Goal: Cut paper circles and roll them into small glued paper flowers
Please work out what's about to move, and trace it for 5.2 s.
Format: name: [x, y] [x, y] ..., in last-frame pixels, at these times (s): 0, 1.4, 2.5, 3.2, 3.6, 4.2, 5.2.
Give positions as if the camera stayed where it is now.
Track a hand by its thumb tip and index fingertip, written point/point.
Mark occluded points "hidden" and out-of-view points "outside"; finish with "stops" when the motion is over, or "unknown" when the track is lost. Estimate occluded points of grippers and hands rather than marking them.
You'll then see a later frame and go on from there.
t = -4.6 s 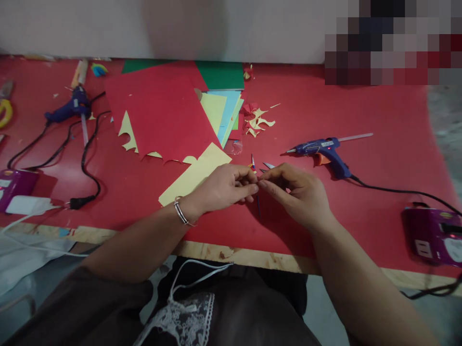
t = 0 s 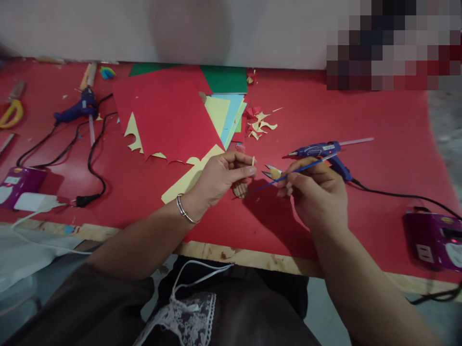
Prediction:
thin blue paintbrush: [297, 171] [293, 168] [284, 162] [276, 129] [292, 168] [299, 170] [299, 176]
small rolled yellow and red paper piece: [253, 162] [256, 182] [252, 179] [244, 161] [253, 184] stops
folded yellow and red paper petal: [275, 173] hidden hidden hidden [267, 192] stops
left hand: [264, 172]/[253, 166] [264, 161]/[257, 179] [263, 174]/[254, 177] [251, 156]/[243, 159] [264, 180]/[255, 180] [264, 175]/[260, 172] [262, 185]/[255, 177]
right hand: [284, 176]/[286, 175] [288, 170]/[293, 170] [289, 165]/[291, 180] [275, 172]/[272, 173] [292, 163]/[288, 181] [292, 166]/[289, 188] [287, 173]/[287, 191]

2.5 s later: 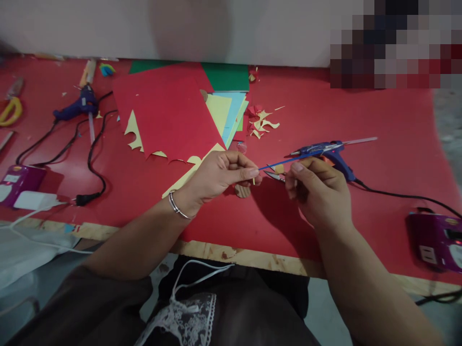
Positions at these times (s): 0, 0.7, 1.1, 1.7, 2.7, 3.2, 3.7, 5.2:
thin blue paintbrush: [287, 161] [279, 127] [296, 168] [303, 170] [303, 176] [302, 177] [306, 173] [321, 173]
small rolled yellow and red paper piece: [254, 179] [247, 160] [256, 184] [258, 182] [255, 181] [254, 181] [256, 173] [251, 162]
left hand: [265, 173]/[256, 176] [253, 155]/[245, 158] [267, 179]/[257, 180] [267, 175]/[263, 171] [264, 185]/[258, 176] [263, 185]/[255, 175] [263, 181]/[252, 166] [255, 163]/[248, 160]
right hand: [292, 164]/[294, 180] [277, 171]/[274, 173] [295, 163]/[291, 181] [295, 166]/[291, 187] [290, 173]/[290, 191] [287, 175]/[287, 189] [294, 169]/[294, 183] [307, 165]/[300, 177]

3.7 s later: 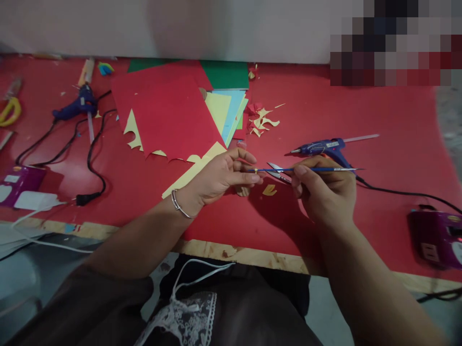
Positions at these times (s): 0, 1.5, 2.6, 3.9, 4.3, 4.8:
thin blue paintbrush: [307, 170] [322, 170] [269, 171] stops
small rolled yellow and red paper piece: [256, 171] [251, 160] [255, 164] [264, 178] stops
left hand: [263, 179]/[252, 164] [255, 162]/[247, 158] [263, 167]/[252, 164] [266, 180]/[262, 179] [268, 176]/[260, 176] [254, 164]/[252, 164]
right hand: [295, 166]/[294, 181] [307, 163]/[301, 175] [285, 182]/[293, 212] [272, 181]/[267, 183] [272, 179]/[267, 180] [272, 177]/[269, 179]

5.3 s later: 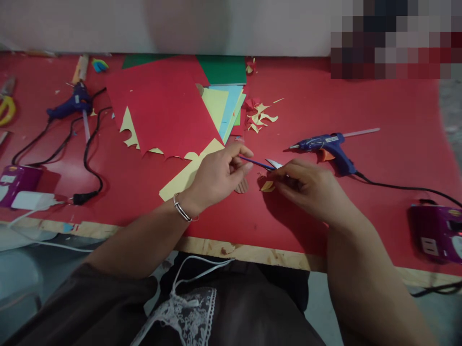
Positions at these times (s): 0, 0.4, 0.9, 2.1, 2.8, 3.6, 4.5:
folded yellow and red paper petal: [268, 186] [264, 186] [260, 185] [258, 174] [259, 177] [268, 180] [264, 181]
left hand: [249, 167]/[250, 162] [266, 194]/[258, 183] [253, 178]/[255, 181] [254, 174]/[256, 166] [251, 177]/[258, 175] [263, 189]/[263, 176] [256, 188]/[266, 174]
right hand: [281, 182]/[271, 181] [277, 184]/[267, 183] [274, 183]/[266, 183] [266, 181]/[263, 180] [266, 181]/[263, 182] [272, 183]/[268, 185] [272, 183]/[267, 185]

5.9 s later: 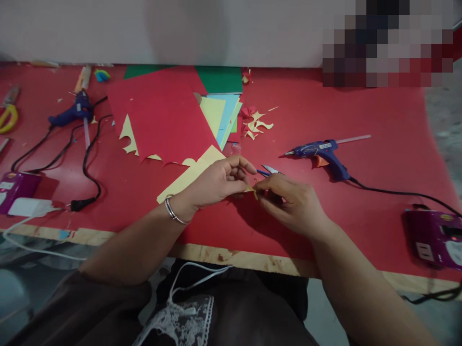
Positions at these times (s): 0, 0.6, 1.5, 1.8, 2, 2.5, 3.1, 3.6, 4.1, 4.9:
folded yellow and red paper petal: [253, 191] [252, 197] [259, 186] [258, 186] [257, 189] [262, 187] [262, 184] [267, 180] stops
left hand: [248, 190]/[254, 176] [247, 193]/[254, 178] [258, 186]/[252, 171] [257, 185]/[250, 172] [257, 185]/[252, 173] [260, 186]/[254, 176] [258, 176]/[249, 171] [249, 180]/[258, 183] [250, 180]/[258, 180] [252, 184]/[256, 183]
right hand: [260, 194]/[254, 197] [257, 199]/[250, 197] [265, 191]/[264, 189] [263, 191]/[261, 186] [263, 193]/[260, 187] [263, 194]/[262, 189] [265, 189]/[267, 189] stops

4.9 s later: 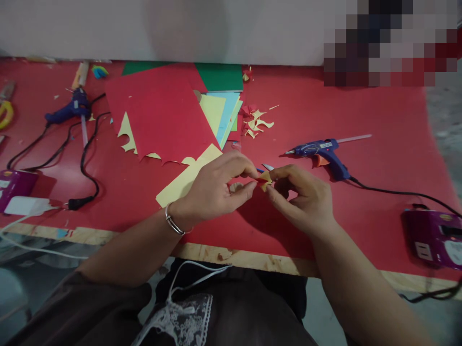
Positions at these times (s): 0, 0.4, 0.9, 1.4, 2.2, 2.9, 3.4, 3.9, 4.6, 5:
folded yellow and red paper petal: [265, 180] [265, 180] [264, 180] [263, 180] [261, 183] [256, 183] [255, 182] [259, 182] stops
right hand: [266, 187]/[267, 184] [266, 187]/[268, 185] [266, 187]/[267, 185] [265, 187]/[266, 185] [264, 188]/[264, 187] [258, 187]/[254, 183] [258, 186]/[255, 181] [262, 185]/[259, 184] [266, 183]/[264, 184] [264, 186]/[263, 187]

